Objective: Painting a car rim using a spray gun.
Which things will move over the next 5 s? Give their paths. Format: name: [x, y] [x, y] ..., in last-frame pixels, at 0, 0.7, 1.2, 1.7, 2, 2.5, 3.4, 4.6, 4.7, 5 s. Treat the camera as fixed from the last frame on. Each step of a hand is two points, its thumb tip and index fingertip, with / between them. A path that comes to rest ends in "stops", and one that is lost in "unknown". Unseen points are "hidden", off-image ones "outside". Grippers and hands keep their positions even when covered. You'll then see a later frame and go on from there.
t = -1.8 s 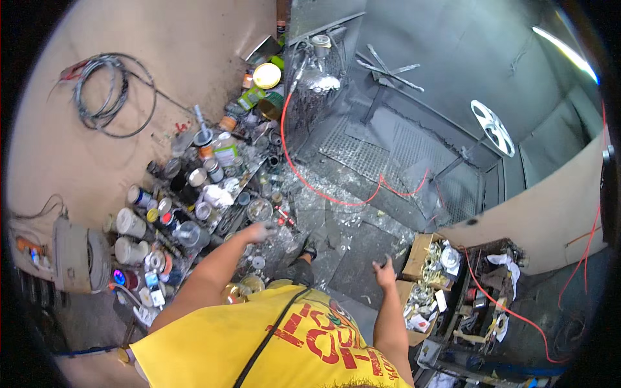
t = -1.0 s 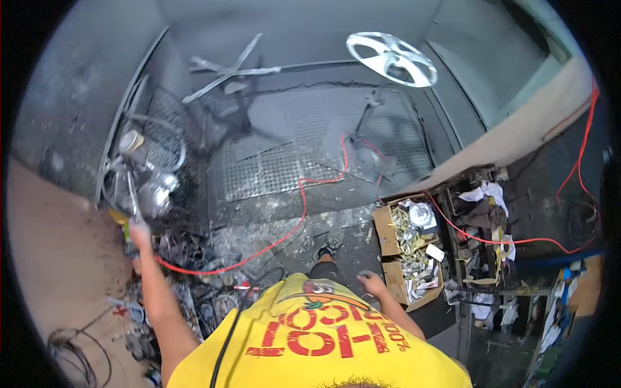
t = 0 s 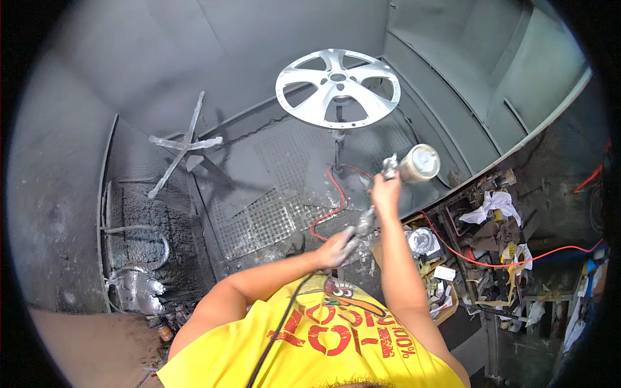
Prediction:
metal spray gun with paint cup and red hose: [396, 173] [384, 195] [393, 154] [431, 177] [412, 182] [407, 214] [396, 181] [429, 198] [425, 193] [429, 197]
silver five-spoke car rim: [338, 82] [338, 121] [357, 133] [328, 96] [340, 87] [360, 112] [354, 142] [333, 112] stops
left hand: [357, 241]/[357, 232] [332, 187]/[342, 155] [317, 130]/[324, 104] [279, 141]/[260, 114] [350, 181]/[369, 162] [336, 199]/[365, 190] [294, 92]/[279, 90] [405, 256]/[399, 250] [404, 255]/[398, 246] [418, 263]/[414, 249]
right hand: [381, 175]/[387, 168] [367, 213]/[364, 205] [373, 174]/[371, 168] [413, 189]/[413, 177] [395, 199]/[394, 186] [390, 234]/[390, 211] [376, 207]/[371, 186] [409, 207]/[407, 200] [408, 208]/[406, 197] [413, 215]/[409, 202]

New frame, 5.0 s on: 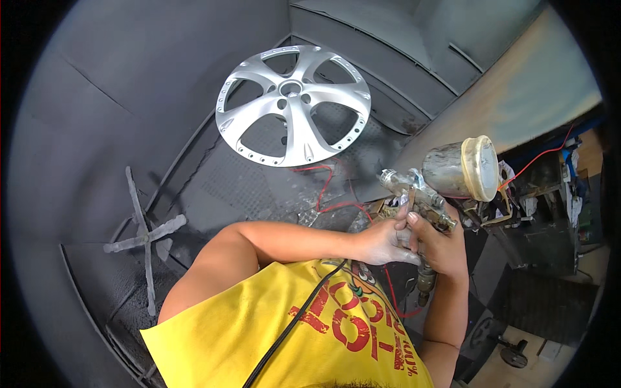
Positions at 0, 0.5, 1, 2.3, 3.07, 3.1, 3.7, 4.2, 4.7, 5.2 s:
metal spray gun with paint cup and red hose: [427, 195] [433, 173] [422, 158] [399, 92] [363, 65] [362, 64] [358, 68] [354, 68] [350, 70] [354, 80]
silver five-spoke car rim: [291, 94] [291, 94] [291, 94] [291, 94] [291, 94] [291, 94] [305, 81] [320, 89] [329, 85] [335, 90]
left hand: [417, 261]/[413, 247] [425, 251]/[421, 234] [411, 232]/[408, 221] [402, 178]/[395, 182] [314, 111]/[320, 101] [299, 95]/[302, 85] [249, 104]/[266, 116] [254, 136]/[268, 147] [258, 144]/[268, 132] [275, 169]/[288, 157]
right hand: [410, 213]/[406, 200] [419, 192]/[413, 183] [400, 174]/[399, 169] [369, 95]/[370, 96] [344, 77]/[345, 81] [345, 76]/[346, 80] [342, 81]/[344, 87] [339, 81]/[341, 88] [338, 83]/[337, 88] [344, 96]/[342, 98]

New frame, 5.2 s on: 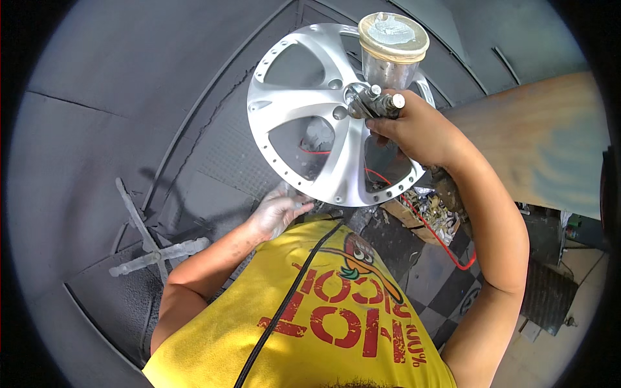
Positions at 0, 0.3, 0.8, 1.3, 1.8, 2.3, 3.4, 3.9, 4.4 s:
metal spray gun with paint cup and red hose: [382, 93] [402, 130] [419, 132] [428, 109] [413, 79] [400, 73] [376, 68] [372, 102] [398, 126]
silver five-spoke car rim: [353, 103] [356, 113] [348, 112] [347, 112] [345, 109] [340, 111] [351, 109] stops
left hand: [296, 204]/[304, 177] [263, 184]/[273, 154] [284, 222]/[295, 196] [277, 209]/[288, 185] [246, 171]/[257, 152] [248, 191]/[257, 168] [288, 234]/[302, 213] [279, 210]/[288, 184] [255, 181]/[260, 158]
right hand: [373, 125]/[367, 120] [388, 164]/[382, 156] [402, 158]/[400, 156] [412, 132]/[408, 130] [394, 102]/[397, 108] [377, 98]/[382, 104] [361, 98]/[364, 104] [362, 133]/[359, 129] [385, 153]/[385, 150]

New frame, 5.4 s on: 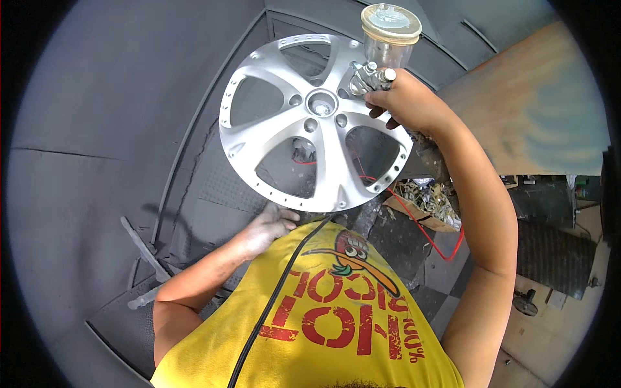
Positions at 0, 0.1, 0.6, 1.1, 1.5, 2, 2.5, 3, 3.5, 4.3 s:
metal spray gun with paint cup and red hose: [378, 74] [374, 70] [372, 71] [350, 58] [331, 54] [322, 80] [339, 104] [370, 100] [381, 98] [381, 72]
left hand: [286, 229]/[294, 207] [285, 239]/[299, 218] [251, 196]/[254, 178] [238, 187]/[240, 167] [279, 231]/[291, 210] [275, 223]/[282, 196] [253, 192]/[253, 171] [292, 230]/[305, 209] [259, 195]/[261, 177] [282, 217]/[288, 198]
right hand: [367, 96]/[368, 97] [360, 93]/[363, 94] [361, 96]/[361, 98] [340, 81]/[344, 84] [322, 81]/[327, 84] [317, 107]/[320, 108] [338, 135]/[341, 135] [366, 128]/[366, 122] [373, 124]/[370, 122] [370, 96]/[368, 95]

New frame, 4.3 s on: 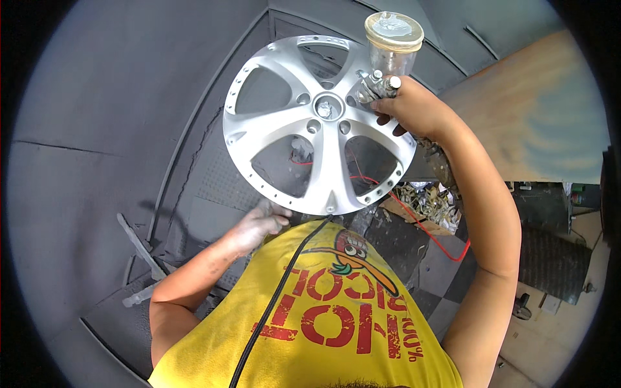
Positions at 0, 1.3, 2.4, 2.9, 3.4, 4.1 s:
metal spray gun with paint cup and red hose: [384, 81] [321, 65] [321, 98] [350, 115] [380, 114] [390, 81]
left hand: [277, 222]/[282, 202] [276, 220]/[283, 198] [280, 226]/[292, 213] [281, 236]/[296, 214] [256, 203]/[263, 180] [299, 226]/[315, 215]
right hand: [372, 105]/[370, 103] [318, 93]/[324, 97] [321, 129]/[325, 130] [345, 146]/[348, 142] [372, 144]/[375, 142] [377, 104]/[377, 106]

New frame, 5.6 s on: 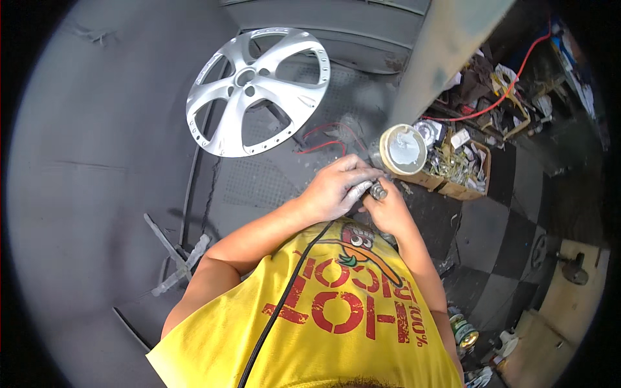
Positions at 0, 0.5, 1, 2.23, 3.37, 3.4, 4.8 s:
metal spray gun with paint cup and red hose: [386, 172] [366, 143] [359, 102] [397, 49] [399, 49] [402, 49] [360, 85]
left hand: [366, 188]/[379, 172] [351, 204]/[349, 197] [376, 197]/[359, 185] [288, 161]/[293, 144] [262, 174]/[259, 157] [261, 174]/[257, 157] [269, 181]/[268, 170]
right hand: [364, 194]/[361, 178] [352, 166]/[351, 151] [325, 127]/[328, 108] [384, 71]/[385, 70] [381, 68]/[380, 64] [386, 70]/[384, 64] [336, 113]/[346, 98]

